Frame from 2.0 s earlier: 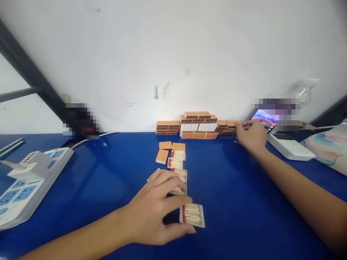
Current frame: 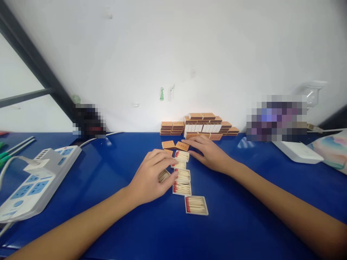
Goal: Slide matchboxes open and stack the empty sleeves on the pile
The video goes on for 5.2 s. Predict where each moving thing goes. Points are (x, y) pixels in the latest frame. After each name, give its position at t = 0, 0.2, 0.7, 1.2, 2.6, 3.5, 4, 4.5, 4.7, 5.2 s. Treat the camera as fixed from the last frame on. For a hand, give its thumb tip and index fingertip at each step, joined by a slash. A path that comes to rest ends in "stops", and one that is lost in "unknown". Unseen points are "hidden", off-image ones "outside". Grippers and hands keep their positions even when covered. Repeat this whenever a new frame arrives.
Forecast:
orange matchbox sleeve: (182, 146) (183, 146) (182, 157) (177, 166) (238, 125) (235, 128) stops
orange matchbox sleeve: (167, 155) (167, 155) (167, 155) (167, 155) (167, 155) (167, 155) (165, 157) (164, 155) (157, 159) (156, 162)
tray of red-tipped matches: (196, 205) (196, 205) (196, 205) (196, 205) (196, 205) (193, 185) stops
tray of red-tipped matches: hidden hidden hidden hidden (195, 235) (192, 204) stops
left hand: (176, 172)/(180, 164) (176, 172)/(180, 163) (179, 173)/(176, 152) (179, 175)/(179, 158) (203, 254)/(205, 223) (195, 218)/(196, 184) (167, 157)/(168, 152) (166, 161)/(169, 150) (165, 159)/(162, 151) (156, 162)/(162, 155)
right hand: (189, 151)/(181, 144) (189, 153)/(180, 146) (188, 162)/(181, 155) (186, 171)/(180, 158) (244, 123)/(247, 125) (232, 131)/(240, 128) (208, 141)/(207, 140) (210, 142)/(209, 142) (211, 142)/(210, 142) (214, 142)/(213, 143)

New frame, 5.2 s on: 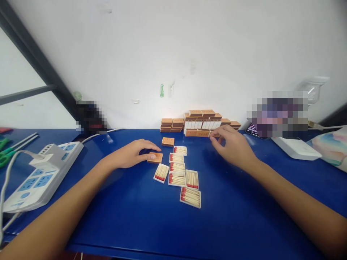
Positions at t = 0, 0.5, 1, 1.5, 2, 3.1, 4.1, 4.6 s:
orange matchbox sleeve: (155, 157) (162, 148) (173, 155) (185, 150) (242, 119) (235, 121) stops
orange matchbox sleeve: (168, 142) (168, 142) (168, 142) (168, 142) (168, 142) (168, 142) (177, 148) (181, 152)
tray of red-tipped matches: hidden hidden hidden (170, 154) (200, 233) (192, 211) stops
left hand: (155, 158)/(161, 152) (162, 155)/(163, 146) (174, 165)/(175, 150) (174, 162)/(173, 149) (203, 243)/(209, 222) (164, 149)/(167, 138) (173, 157)/(172, 147) (177, 161)/(176, 149)
right hand: (212, 138)/(211, 139) (204, 141)/(204, 144) (184, 160)/(183, 158) (190, 151)/(194, 160) (243, 121)/(251, 120) (239, 121)/(241, 121) (181, 152)/(180, 152) (184, 150)/(184, 158)

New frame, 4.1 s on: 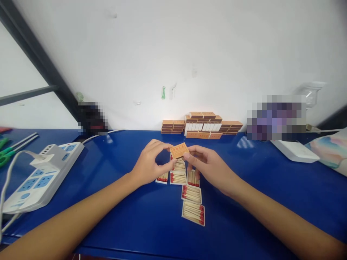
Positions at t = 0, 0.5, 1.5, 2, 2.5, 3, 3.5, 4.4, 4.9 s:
orange matchbox sleeve: (179, 150) (183, 154) (227, 122) (225, 121) (227, 120) (227, 120) (227, 120) (227, 120) hidden
orange matchbox sleeve: (168, 122) (168, 122) (168, 122) (168, 122) (168, 122) (167, 121) (188, 151) (219, 129) (237, 121)
tray of red-tipped matches: (181, 151) (181, 151) (181, 151) (179, 145) (177, 137) stops
tray of red-tipped matches: (177, 159) (177, 159) (177, 159) (174, 151) (173, 143) stops
tray of red-tipped matches: (179, 166) (179, 166) (179, 166) (175, 159) (175, 150) stops
tray of red-tipped matches: (178, 178) (178, 178) (178, 178) (176, 169) (176, 159) stops
tray of red-tipped matches: (194, 178) (194, 178) (194, 178) (188, 166) (189, 156) stops
tray of red-tipped matches: (191, 194) (191, 194) (191, 194) (191, 180) (188, 170) stops
tray of red-tipped matches: (194, 212) (194, 212) (194, 212) (193, 195) (188, 179) stops
tray of red-tipped matches: hidden (173, 157) (196, 237) (195, 214) (191, 193) stops
tray of red-tipped matches: hidden hidden hidden hidden hidden hidden (174, 156) (183, 160) (209, 238)
left hand: (174, 159)/(174, 149) (178, 163)/(178, 151) (206, 259)/(199, 224) (200, 229)/(199, 207) (172, 134)/(173, 125) (169, 127)/(165, 121) (188, 162)/(184, 149) (188, 171)/(186, 156) (215, 258)/(211, 228)
right hand: (182, 154)/(182, 154) (186, 152)/(185, 160) (226, 125)/(232, 123) (229, 125)/(230, 123) (219, 132)/(217, 132) (219, 133)/(218, 135) (193, 156)/(196, 149) (222, 128)/(226, 132) (242, 121)/(244, 123)

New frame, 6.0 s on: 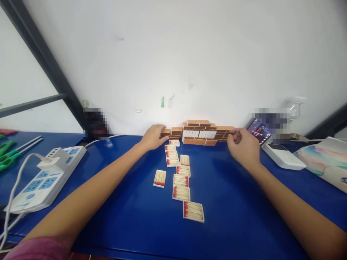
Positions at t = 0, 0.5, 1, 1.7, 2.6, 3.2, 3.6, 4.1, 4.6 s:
orange matchbox sleeve: (166, 131) (167, 133) (183, 162) (178, 164) (198, 146) (224, 125) (223, 126) stops
tray of red-tipped matches: hidden hidden hidden hidden (174, 164) (190, 228) (189, 233) (190, 218) (190, 218)
left hand: (167, 136)/(166, 129) (170, 139)/(168, 133) (179, 170)/(179, 158) (179, 172)/(179, 159) (181, 174)/(176, 160) (193, 238)/(199, 223) (191, 241)/(195, 225) (180, 166)/(181, 155) (167, 138)/(163, 134)
right hand: (230, 136)/(230, 133) (225, 135)/(225, 136) (185, 162)/(190, 157) (183, 163)/(184, 163) (205, 142)/(206, 148) (228, 128)/(230, 129) (227, 130)/(227, 126) (206, 141)/(204, 142) (201, 149)/(198, 150)

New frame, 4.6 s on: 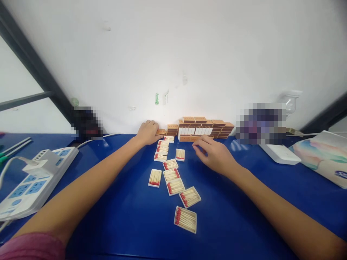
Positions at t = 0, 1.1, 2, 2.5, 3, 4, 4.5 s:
orange matchbox sleeve: (161, 132) (169, 162) (172, 162) (237, 119) (227, 122) stops
orange matchbox sleeve: hidden (159, 135) (159, 135) (159, 135) (159, 135) (161, 134) (162, 142)
tray of red-tipped matches: (185, 220) (185, 220) (185, 220) (185, 220) (188, 214) (186, 200) (186, 200)
tray of red-tipped matches: hidden hidden (163, 165) (184, 204) (181, 239) (176, 214) (176, 214)
left hand: (162, 137)/(158, 132) (171, 170)/(169, 159) (172, 172)/(170, 157) (191, 222)/(191, 193) outside/(184, 234) (162, 137)/(161, 134) (165, 148)/(160, 141)
right hand: (196, 147)/(194, 148) (177, 159)/(179, 161) (176, 162)/(177, 170) (237, 120)/(243, 119) (230, 125)/(231, 125) (210, 139)/(210, 141) (194, 145)/(195, 147)

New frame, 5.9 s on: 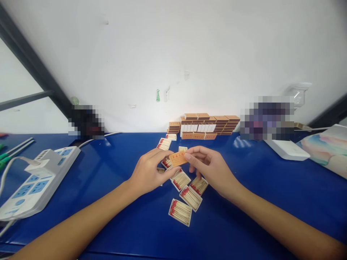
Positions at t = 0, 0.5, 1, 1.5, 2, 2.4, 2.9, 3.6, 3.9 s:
orange matchbox sleeve: (178, 158) (177, 161) (181, 161) (229, 118) (221, 115) stops
tray of red-tipped matches: (166, 162) (166, 164) (169, 166) (180, 172) (201, 239) (195, 224) (193, 222) stops
left hand: (179, 168)/(175, 155) (180, 169)/(178, 154) (181, 171)/(178, 156) (189, 185)/(184, 169) (205, 255)/(196, 230) (203, 239)/(209, 209) (167, 130)/(167, 124) (175, 130)/(172, 123) (175, 131)/(171, 125)
right hand: (185, 155)/(185, 157) (182, 158)/(185, 159) (182, 159)/(182, 165) (231, 113)/(239, 118) (223, 121)/(230, 117) (222, 123)/(229, 118) (212, 131)/(210, 130) (208, 134)/(208, 134) (210, 133)/(209, 134)

